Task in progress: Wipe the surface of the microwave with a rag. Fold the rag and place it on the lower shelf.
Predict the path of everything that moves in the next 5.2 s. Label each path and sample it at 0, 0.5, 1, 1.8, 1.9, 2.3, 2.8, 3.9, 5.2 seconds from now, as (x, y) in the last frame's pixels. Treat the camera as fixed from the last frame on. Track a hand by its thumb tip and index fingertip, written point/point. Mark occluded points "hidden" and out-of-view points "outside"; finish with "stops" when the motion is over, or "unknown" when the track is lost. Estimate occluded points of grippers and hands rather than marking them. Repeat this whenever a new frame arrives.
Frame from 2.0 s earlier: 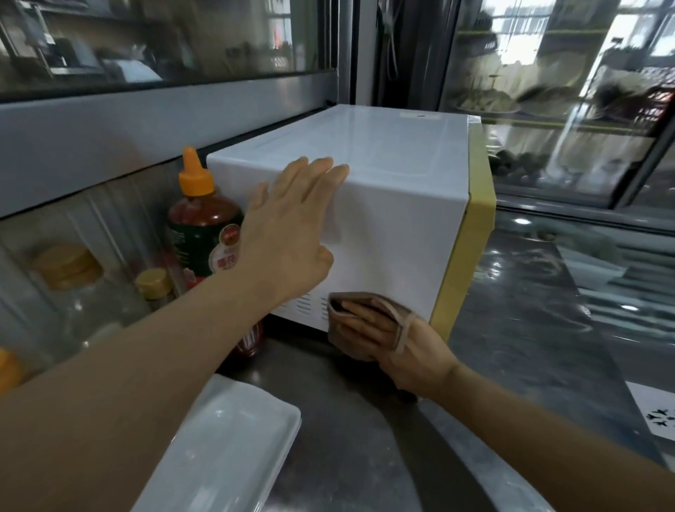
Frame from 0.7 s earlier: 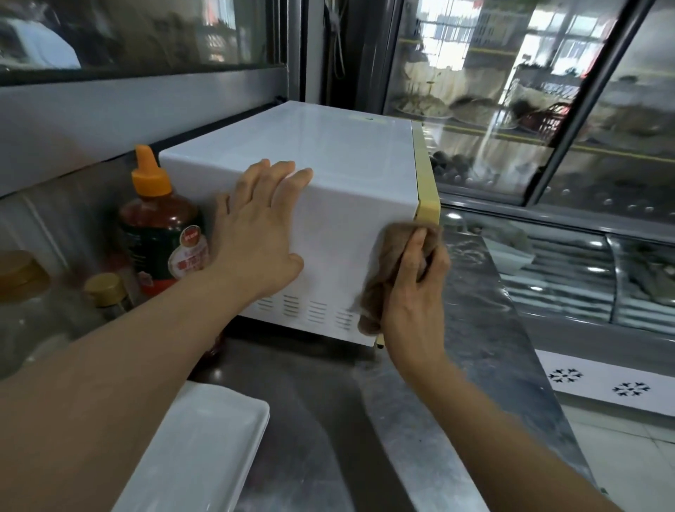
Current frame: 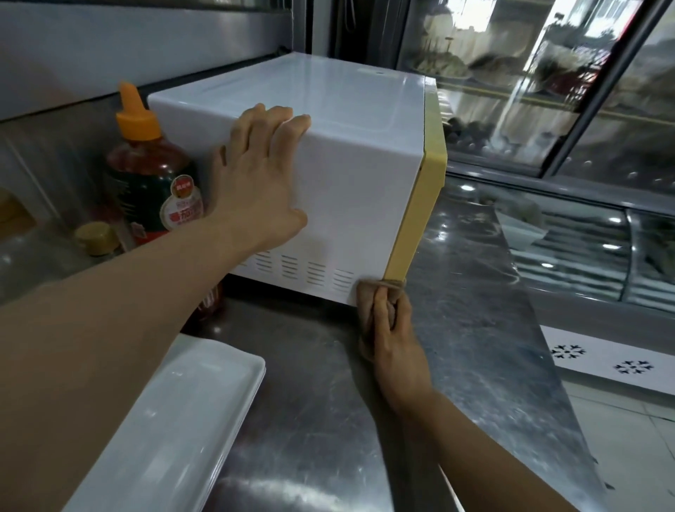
brown rag: (377, 308) (360, 317) (387, 324) (454, 275) (464, 274) (643, 295) hidden outside outside
left hand: (298, 212)/(301, 120) (298, 212)/(301, 118) (298, 214)/(300, 119) (327, 240)/(314, 128) (342, 264)/(329, 158) (598, 404)/(514, 258) unknown
right hand: (366, 340)/(379, 290) (361, 328)/(353, 306) (406, 332)/(395, 324) (461, 276)/(445, 238) (484, 255)/(459, 225) outside/(674, 249) unknown

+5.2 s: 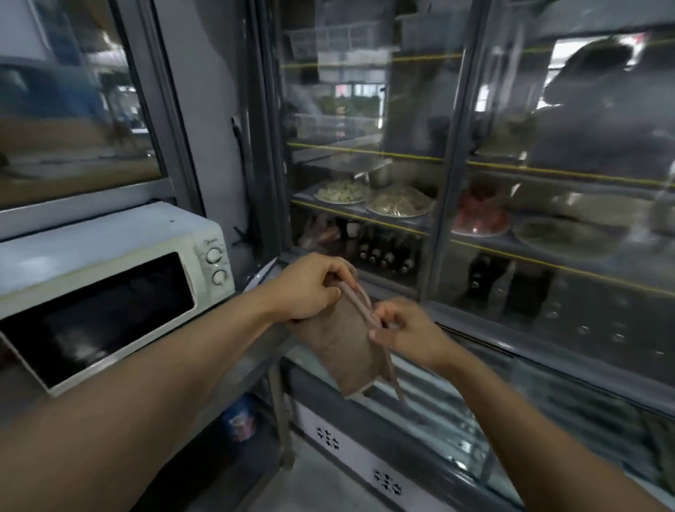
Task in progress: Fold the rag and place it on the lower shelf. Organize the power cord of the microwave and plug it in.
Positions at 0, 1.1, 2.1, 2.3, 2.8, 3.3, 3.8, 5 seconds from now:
brown rag: (346, 338) (273, 324) (274, 416) (270, 434) (270, 462) (267, 478) (248, 462) (262, 441)
left hand: (337, 288)/(354, 286) (248, 280)/(249, 280) (256, 432)/(252, 423) (250, 442)/(249, 447) (253, 477)/(244, 476) (248, 489)/(242, 489) (234, 476)/(231, 470) (263, 478)/(247, 456)
right hand: (370, 336)/(376, 334) (293, 303)/(287, 300) (293, 398)/(277, 389) (284, 407)/(282, 408) (278, 431)/(276, 424) (285, 456)/(277, 456) (262, 450)/(255, 440) (291, 446)/(273, 433)

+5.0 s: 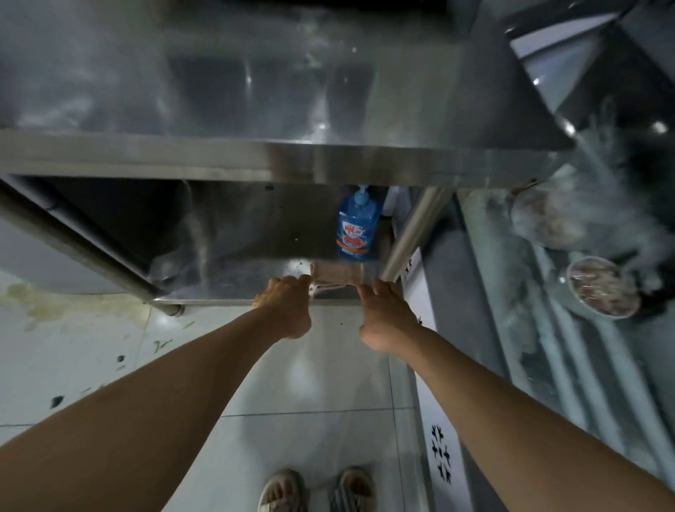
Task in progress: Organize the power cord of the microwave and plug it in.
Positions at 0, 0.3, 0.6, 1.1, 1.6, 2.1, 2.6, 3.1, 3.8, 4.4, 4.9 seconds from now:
left hand: (303, 317)/(310, 274) (320, 312)/(326, 256) (370, 234)/(369, 165) unknown
right hand: (363, 320)/(358, 282) (396, 317)/(389, 258) (465, 260)/(458, 161) unknown

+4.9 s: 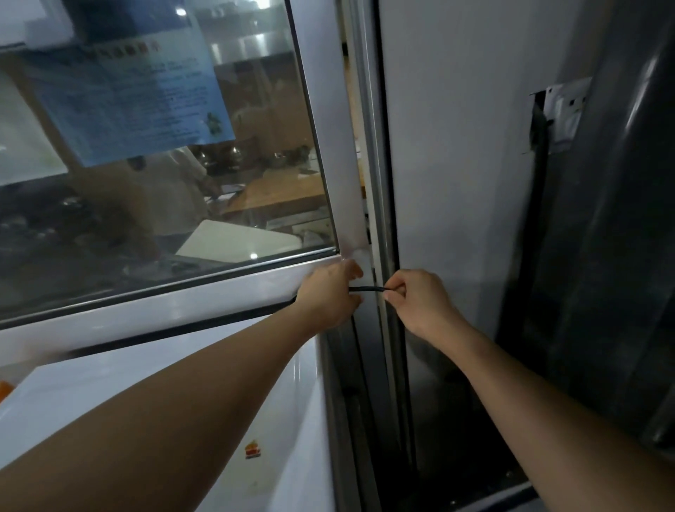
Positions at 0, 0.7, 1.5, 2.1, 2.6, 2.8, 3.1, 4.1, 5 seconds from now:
black microwave power cord: (371, 288) (395, 283) (403, 193) (462, 64) outside hidden hidden outside (557, 11)
left hand: (359, 292)/(359, 270) (315, 256)/(319, 258) (323, 153)/(331, 162) (354, 42)/(365, 65) outside outside (528, 76)/(489, 52) (430, 72)/(401, 54) (351, 207)/(353, 206)
right hand: (385, 288)/(381, 289) (422, 325)/(428, 339) (423, 262)/(425, 277) (510, 135)/(509, 168) (651, 29)/(638, 68) unknown

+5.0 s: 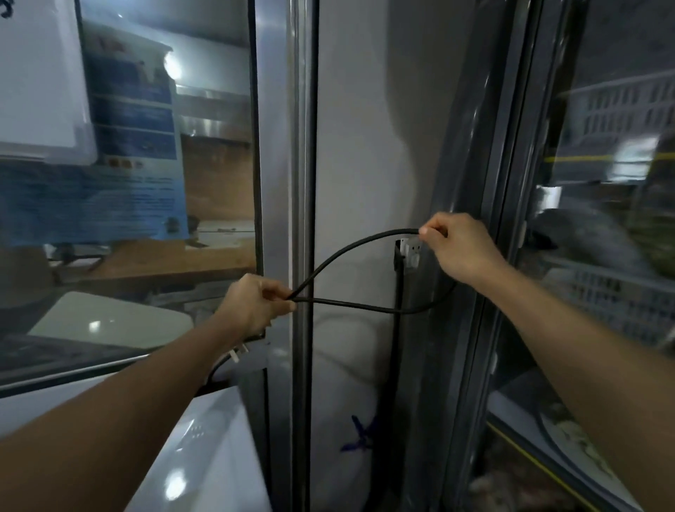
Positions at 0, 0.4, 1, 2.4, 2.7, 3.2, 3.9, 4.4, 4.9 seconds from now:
black microwave power cord: (406, 231) (364, 342) (326, 392) (279, 339) (278, 346) (269, 370) (268, 375) (255, 388) (267, 394)
left hand: (293, 305)/(294, 304) (290, 305)/(292, 301) (261, 328)/(264, 324) (223, 356)/(227, 347) (226, 358)/(224, 342) (223, 372)/(225, 352) (204, 369)/(208, 351) (201, 383)/(205, 366) (196, 385)/(202, 369)
right hand: (422, 225)/(418, 235) (332, 264)/(327, 266) (289, 341)/(290, 303) (283, 351)/(290, 363) (277, 362)/(283, 372) (268, 413)/(265, 409) (261, 404)/(259, 411) (253, 428)/(251, 438) (283, 415)/(274, 410)

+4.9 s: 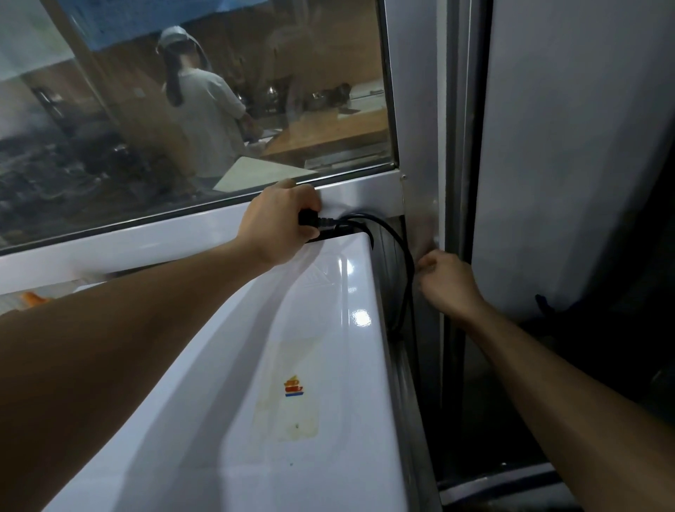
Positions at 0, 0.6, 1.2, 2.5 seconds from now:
black microwave power cord: (404, 248) (386, 245) (391, 242) (390, 234)
left hand: (312, 227)/(318, 208) (304, 233)/(310, 215) (304, 233)/(310, 216) (290, 236)/(298, 221)
right hand: (428, 277)/(416, 270) (401, 300)/(387, 282) (396, 288)/(404, 260) (385, 280)/(403, 239)

